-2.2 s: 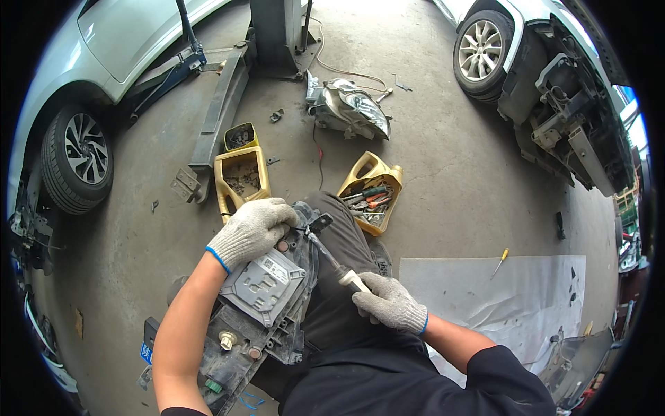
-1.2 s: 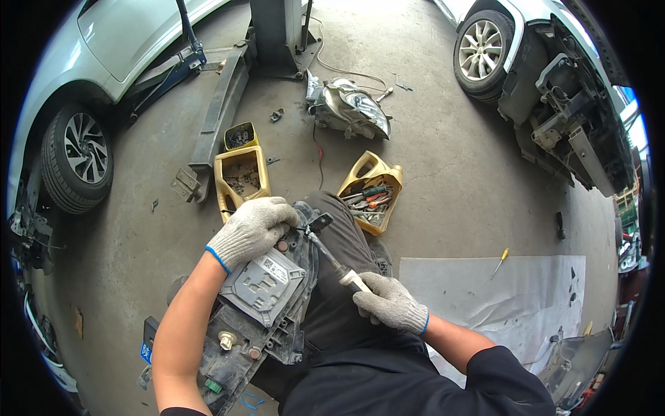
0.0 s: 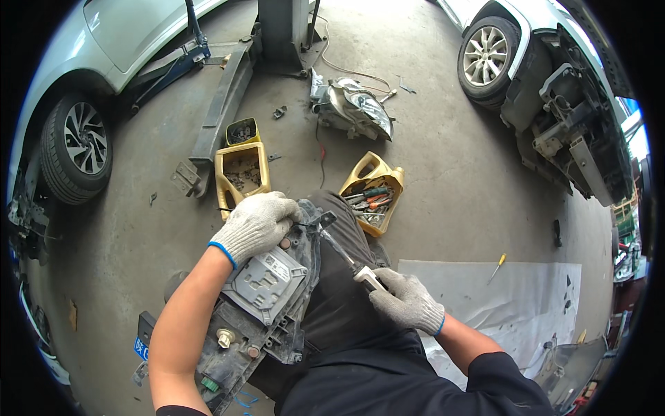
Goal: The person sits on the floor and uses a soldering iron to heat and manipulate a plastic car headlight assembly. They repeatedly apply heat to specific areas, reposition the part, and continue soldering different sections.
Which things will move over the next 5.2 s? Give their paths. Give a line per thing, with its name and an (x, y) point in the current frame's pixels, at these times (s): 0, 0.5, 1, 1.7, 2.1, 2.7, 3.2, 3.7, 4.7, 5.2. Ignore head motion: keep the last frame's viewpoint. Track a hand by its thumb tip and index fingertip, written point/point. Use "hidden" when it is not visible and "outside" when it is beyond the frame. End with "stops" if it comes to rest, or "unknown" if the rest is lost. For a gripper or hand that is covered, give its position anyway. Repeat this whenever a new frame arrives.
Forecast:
soldering iron with white and black handle: (364, 274) (356, 275) stops
right hand: (372, 296)/(367, 277) (366, 297)/(360, 282) (364, 295)/(358, 283) (363, 294)/(357, 284) (362, 294)/(356, 284) (361, 294)/(355, 286) (360, 296)/(353, 284) (358, 298)/(354, 283) (356, 301)/(354, 281) (361, 304)/(358, 278)

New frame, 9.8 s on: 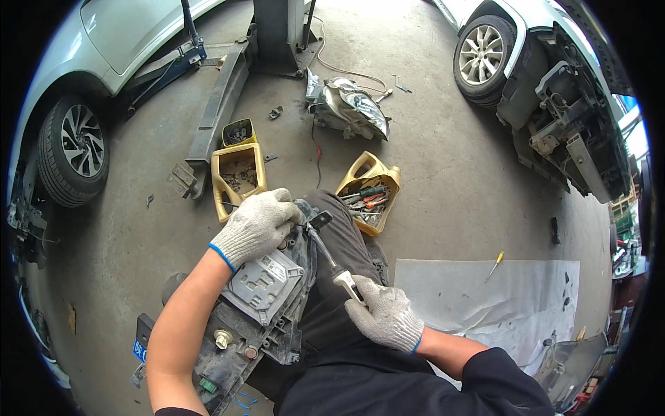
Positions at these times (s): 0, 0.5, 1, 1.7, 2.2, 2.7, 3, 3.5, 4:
right hand: (348, 303)/(350, 277) (349, 303)/(350, 277) (348, 303)/(349, 277) (348, 303)/(350, 275) (348, 302)/(349, 275) (356, 307)/(353, 281) (360, 305)/(361, 279) (363, 302)/(361, 277) (362, 300)/(357, 277)

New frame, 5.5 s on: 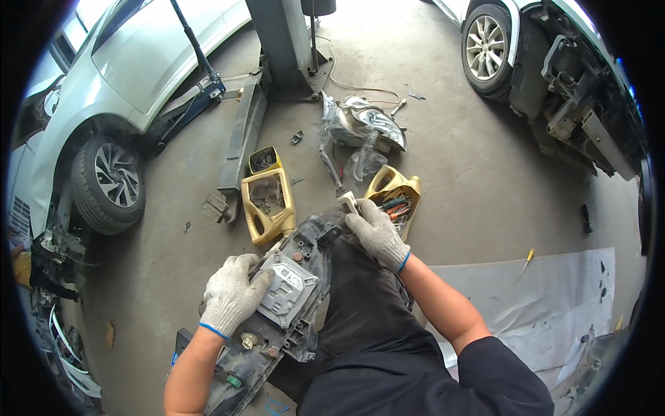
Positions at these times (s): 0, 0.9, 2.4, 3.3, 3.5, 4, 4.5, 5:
soldering iron with white and black handle: (347, 200) (406, 178) (409, 266) (406, 261) (404, 264) (402, 277) (401, 277) (415, 260)
black headlight assembly with silver module: (267, 312) (271, 311) (294, 315) (292, 315) stops
left hand: (268, 273)/(254, 265) (274, 255)/(263, 267) (302, 271)/(282, 241) (304, 268)/(280, 240) (299, 269)/(280, 242) (304, 267)/(280, 241) (300, 269)/(281, 241) (291, 253)/(287, 250)
right hand: (347, 216)/(348, 210) (413, 196)/(405, 176) (431, 301)/(417, 279) (427, 291)/(416, 265) (426, 293)/(411, 272) (419, 313)/(400, 297) (419, 312)/(402, 296) (435, 291)/(426, 267)

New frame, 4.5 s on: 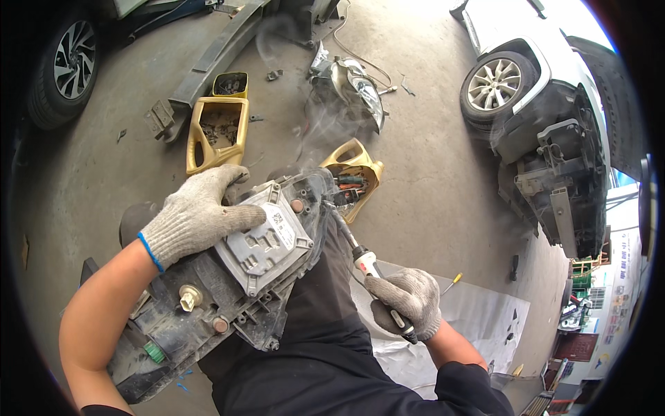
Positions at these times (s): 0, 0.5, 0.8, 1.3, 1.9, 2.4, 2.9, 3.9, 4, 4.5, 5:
soldering iron with white and black handle: (366, 262) (387, 248) (385, 251) (386, 243) (383, 246) (382, 249) (372, 256) (372, 265) (371, 265) (374, 260) (378, 259)
left hand: (256, 218)/(237, 176) (250, 194)/(241, 189) (241, 194)/(238, 190) (238, 195)/(234, 190) (236, 194)/(237, 192) (239, 197)/(236, 193) (239, 195)/(236, 192) (242, 195)/(237, 190) (241, 194)/(236, 190) (238, 186)/(238, 195) (235, 190)/(239, 194)
right hand: (374, 305)/(366, 284) (398, 287)/(399, 260) (401, 282)/(401, 254) (410, 269)/(401, 242) (406, 274)/(399, 246) (402, 278)/(399, 250) (383, 294)/(384, 264) (379, 298)/(377, 284) (380, 299)/(377, 284) (382, 295)/(383, 273) (383, 296)/(385, 271)

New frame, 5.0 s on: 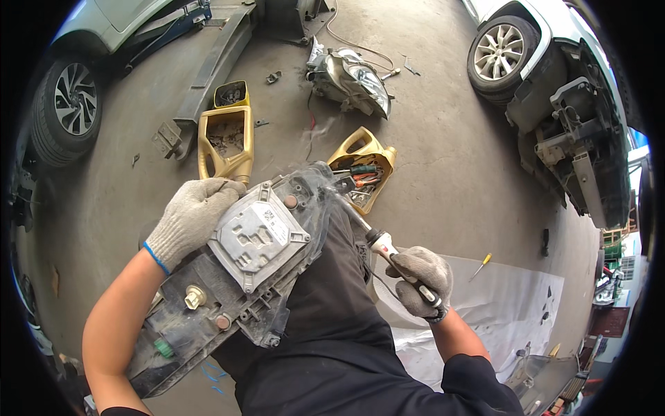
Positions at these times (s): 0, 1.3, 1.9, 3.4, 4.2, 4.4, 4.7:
soldering iron with white and black handle: (382, 244) (356, 167) (331, 178) (369, 242) (376, 246) (373, 245) (381, 253)
thin black plastic welding rod: (223, 184) (236, 182) (240, 182) (229, 183) (210, 186) (197, 188) hidden
left hand: (234, 194)/(241, 196) (241, 187)/(247, 193) (242, 191)/(248, 191) (234, 195)/(244, 194) (222, 193)/(235, 192) (213, 192)/(224, 189) (203, 242)/(202, 210)
right hand: (393, 283)/(389, 256) (366, 138)/(365, 135) (330, 153)/(336, 142) (390, 277)/(384, 252) (391, 281)/(390, 256) (388, 282)/(387, 256) (391, 293)/(395, 263)

